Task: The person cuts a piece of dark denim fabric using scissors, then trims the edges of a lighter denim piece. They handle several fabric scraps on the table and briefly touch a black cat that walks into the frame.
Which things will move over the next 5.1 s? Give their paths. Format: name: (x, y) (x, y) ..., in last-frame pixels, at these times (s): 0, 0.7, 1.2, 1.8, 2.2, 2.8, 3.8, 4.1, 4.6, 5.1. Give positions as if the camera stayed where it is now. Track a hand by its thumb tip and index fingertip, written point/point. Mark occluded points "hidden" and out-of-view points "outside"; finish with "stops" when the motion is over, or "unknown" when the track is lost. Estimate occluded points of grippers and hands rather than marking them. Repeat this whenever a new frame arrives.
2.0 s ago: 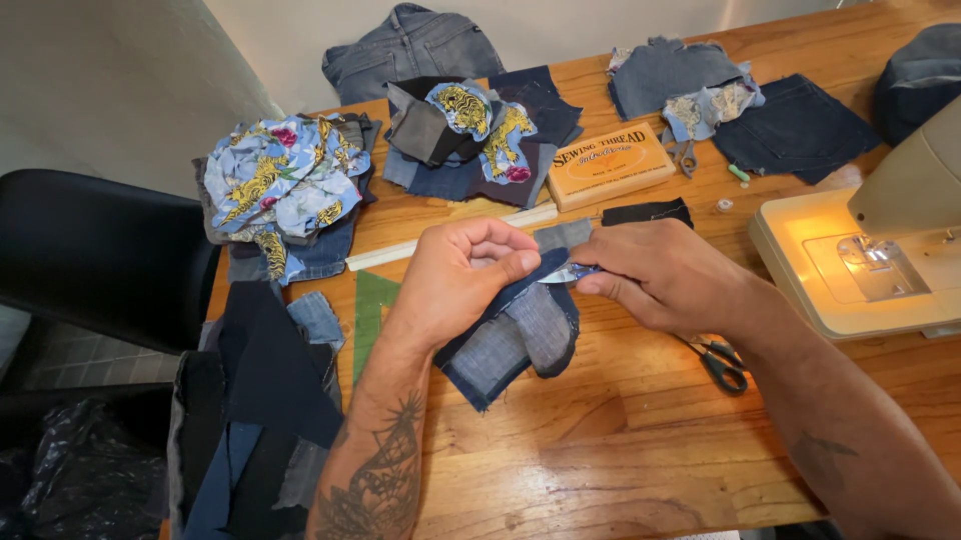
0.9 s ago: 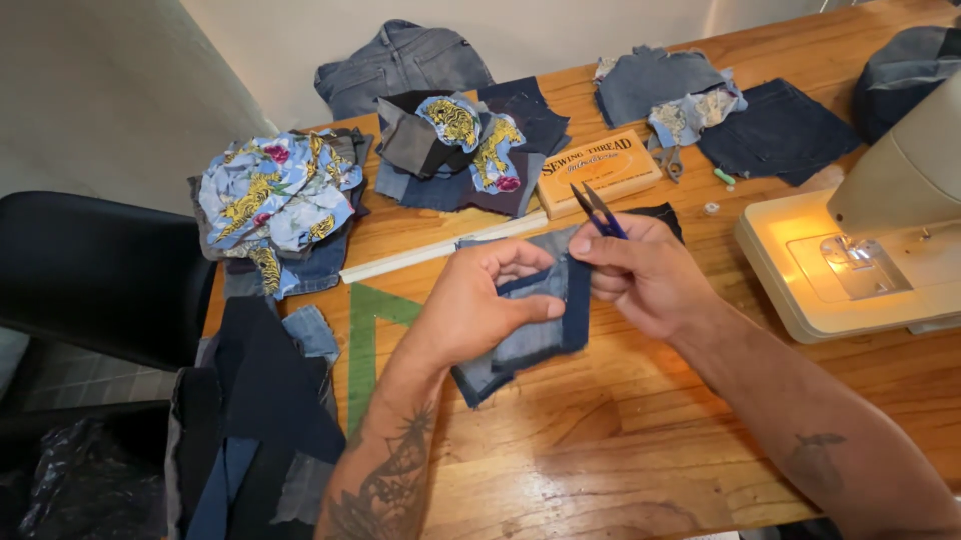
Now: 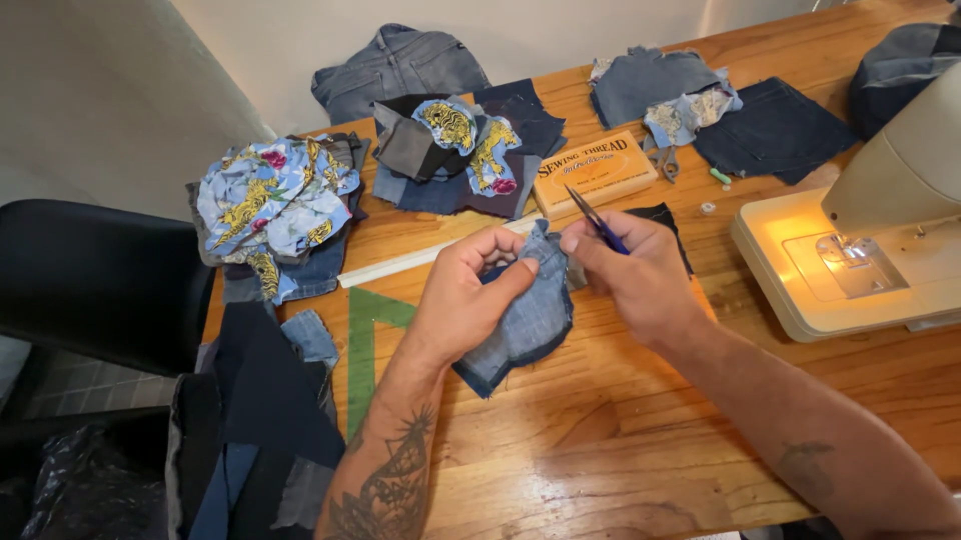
denim piece with dark blue edges: (526, 315) (530, 310) (536, 317) (519, 305) (515, 312) (498, 325) (499, 345) (504, 347) (507, 348) (510, 340)
blue thread snips: (599, 225) (599, 222) (617, 219) (576, 261) (577, 260) (568, 274) (548, 297) stops
left hand: (546, 264)/(541, 258) (540, 257)/(542, 259) (528, 264)/(535, 247) (510, 256)/(514, 253) (518, 267)/(523, 261) (516, 263)/(518, 274) (523, 272)/(525, 277) (521, 273)/(524, 270) (524, 272)/(527, 270) (514, 261)/(517, 260)
right hand: (567, 242)/(569, 242) (565, 240)/(569, 243) (584, 219)/(582, 219) (574, 272)/(563, 252) (575, 271)/(566, 258) (564, 282)/(555, 266) (550, 306)/(543, 285) stops

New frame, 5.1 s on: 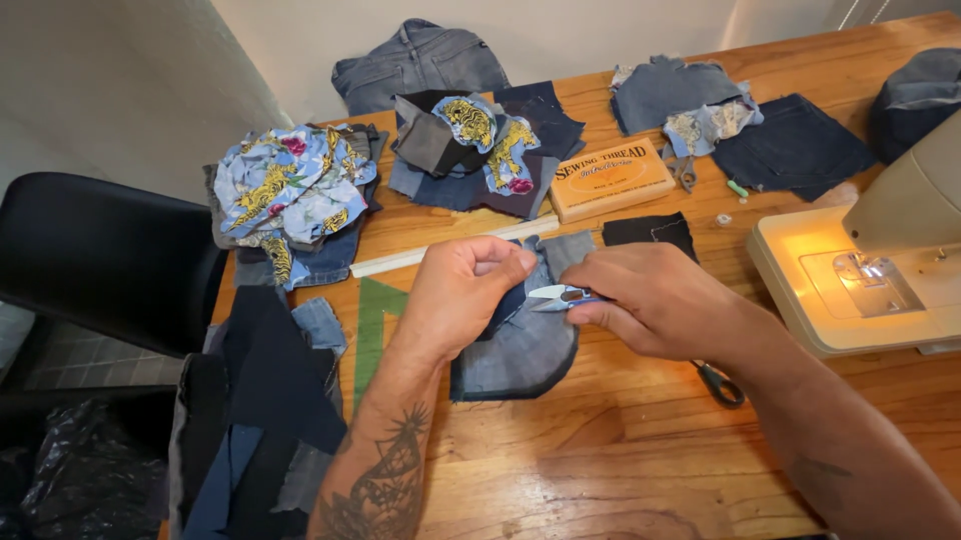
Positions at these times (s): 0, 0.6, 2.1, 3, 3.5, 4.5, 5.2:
denim piece with dark blue edges: (521, 339) (526, 316) (534, 327) (533, 328) (532, 328) (541, 334) (543, 333)
blue thread snips: (568, 297) (574, 270) (566, 281) (563, 282) (564, 286) (570, 296) (574, 294)
left hand: (529, 261)/(532, 259) (510, 236)/(515, 243) (521, 241)/(519, 243) (527, 246)/(525, 246) (530, 248)/(526, 247) stops
right hand: (569, 309)/(561, 288) (575, 286)/(575, 264) (574, 292)/(569, 272) (575, 294)/(570, 274) (573, 297)/(575, 278) (579, 305)/(589, 298) (583, 304)/(589, 293)

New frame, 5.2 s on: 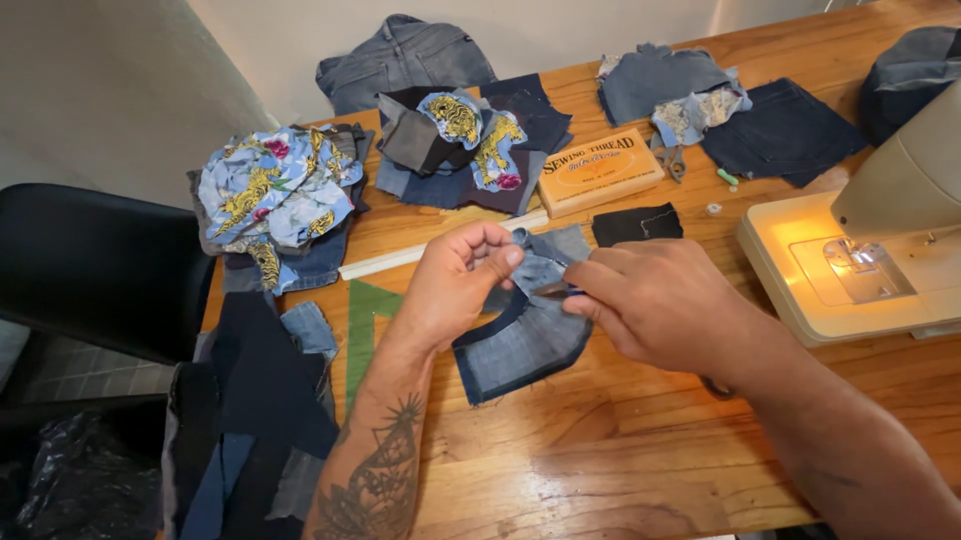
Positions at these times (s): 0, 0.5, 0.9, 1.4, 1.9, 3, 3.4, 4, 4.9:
denim piece with dark blue edges: (533, 330) (532, 329) (530, 329) (529, 331) (522, 311) (547, 285) (537, 273) (534, 280) (514, 359)
blue thread snips: (562, 291) (557, 288) (560, 291) (559, 290) (591, 247) (579, 209) (605, 221) (598, 213) (654, 324)
left hand: (522, 249)/(520, 246) (529, 254)/(526, 252) (530, 254)/(526, 252) (531, 254)/(528, 250) (506, 230)/(506, 230) (514, 235)/(514, 203) (507, 218)/(513, 218) (476, 202)/(484, 240) (511, 308)/(520, 320)
right hand: (570, 301)/(577, 289) (567, 296)/(575, 289) (565, 301)/(579, 293) (563, 304)/(571, 287) (553, 304)/(574, 244) (570, 243)/(586, 262) (576, 228)/(580, 242) (582, 226)/(592, 254) (629, 331)/(642, 310)

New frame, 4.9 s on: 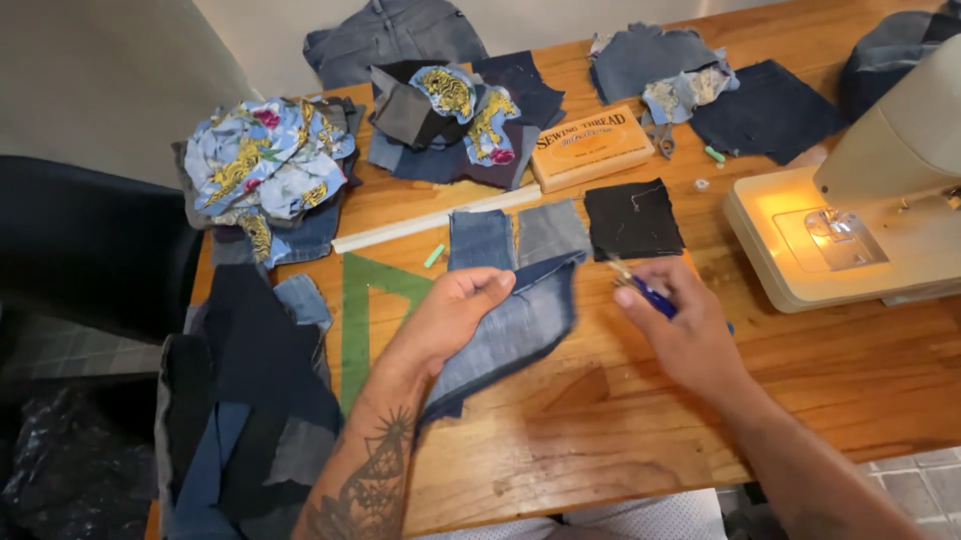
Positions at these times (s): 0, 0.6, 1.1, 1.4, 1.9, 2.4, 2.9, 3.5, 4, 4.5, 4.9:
denim piece with dark blue edges: (510, 326) (494, 420) (543, 371) (537, 377) (542, 403) (523, 392) (528, 386) (527, 374) (498, 299) (477, 247) (484, 244)
blue thread snips: (646, 291) (601, 364) (622, 364) (609, 388) (615, 409) (634, 410) (596, 425) (590, 399) (566, 293) (532, 228) (536, 231)
left hand: (508, 276)/(516, 288) (545, 365)/(546, 377) (554, 416)/(502, 471) (557, 408)/(555, 373) (557, 411)/(550, 392) (548, 406)/(534, 376) (549, 403)/(541, 383) (545, 389)/(530, 363) (532, 287)/(512, 274) (506, 232)/(489, 223) (505, 238)/(497, 235)
right hand: (622, 297)/(634, 278) (568, 383)/(573, 308) (601, 372)/(637, 402) (590, 394)/(614, 428) (591, 409)/(584, 413) (615, 420)/(622, 395) (587, 437)/(599, 437) (583, 409)/(595, 411) (554, 297)/(571, 306) (527, 239)/(544, 237) (532, 246)/(543, 242)

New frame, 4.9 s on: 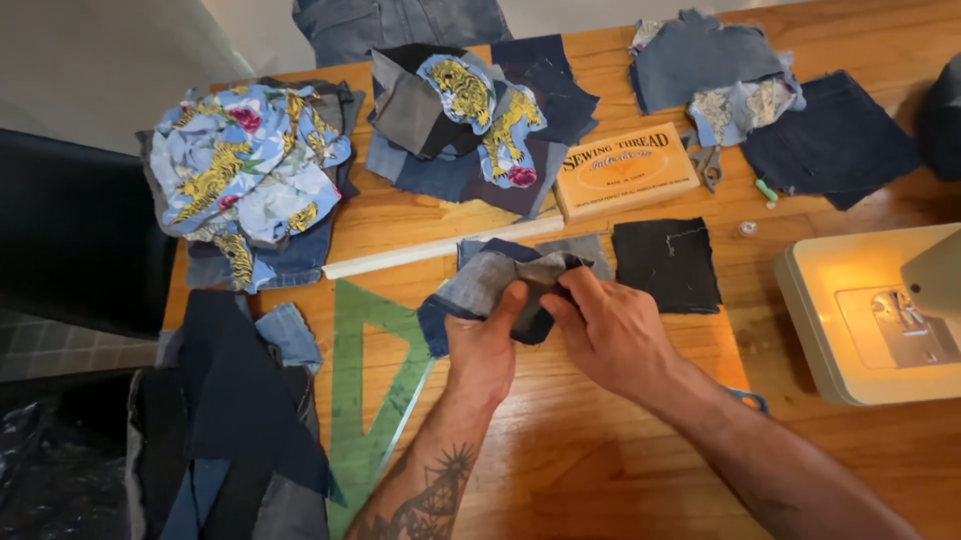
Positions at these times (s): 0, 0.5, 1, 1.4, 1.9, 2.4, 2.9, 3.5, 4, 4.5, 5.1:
blue thread snips: (557, 282) (558, 284) (559, 282) (557, 281) (557, 285) (556, 285) (556, 288) (557, 289) (558, 289) (558, 288) (586, 295)
left hand: (520, 280)/(510, 275) (523, 282)/(517, 280) (531, 283)/(526, 281) (530, 281)/(526, 276) (533, 289)/(527, 279) (535, 288)/(525, 270) (529, 294)/(516, 268) (530, 295)/(519, 267) (530, 295)/(525, 272) (532, 292)/(525, 270) (544, 294)/(527, 279)

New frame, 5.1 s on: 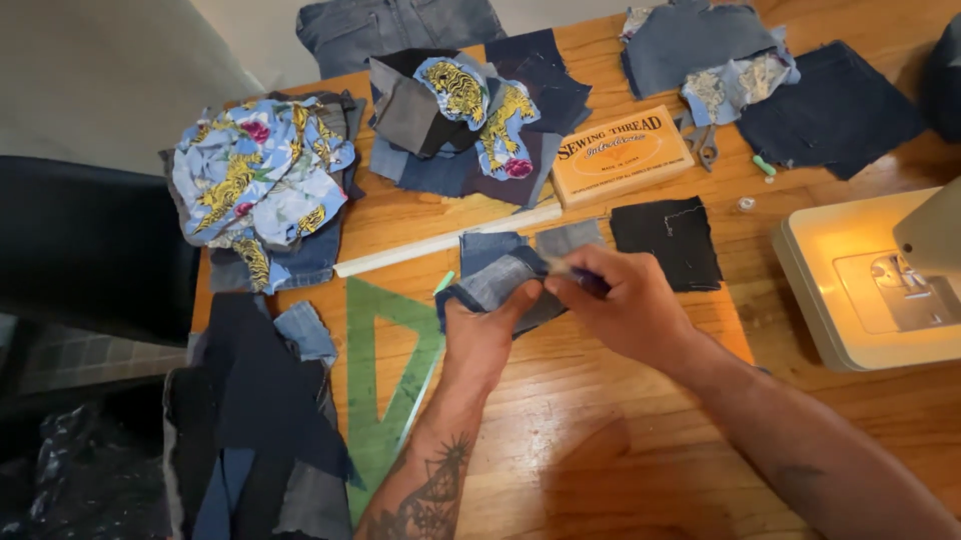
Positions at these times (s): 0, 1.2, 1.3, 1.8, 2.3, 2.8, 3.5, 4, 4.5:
blue thread snips: (583, 278) (550, 287) (551, 286) (553, 287) (552, 285) (552, 284) (577, 284) (559, 287) (565, 280)
left hand: (544, 280)/(527, 267) (526, 280)/(513, 269) (526, 280)/(513, 265) (531, 276)/(518, 255) (528, 279)/(515, 261) (528, 280)/(516, 258) (534, 285)/(529, 271) (523, 282)/(523, 267) (519, 280)/(526, 271)
right hand: (559, 284)/(562, 278) (548, 301)/(565, 303) (550, 298)/(567, 302) (552, 299)/(564, 301) (554, 297)/(568, 299) (555, 297)/(568, 299) (561, 288)/(567, 302) (552, 297)/(569, 306) (559, 288)/(570, 294)

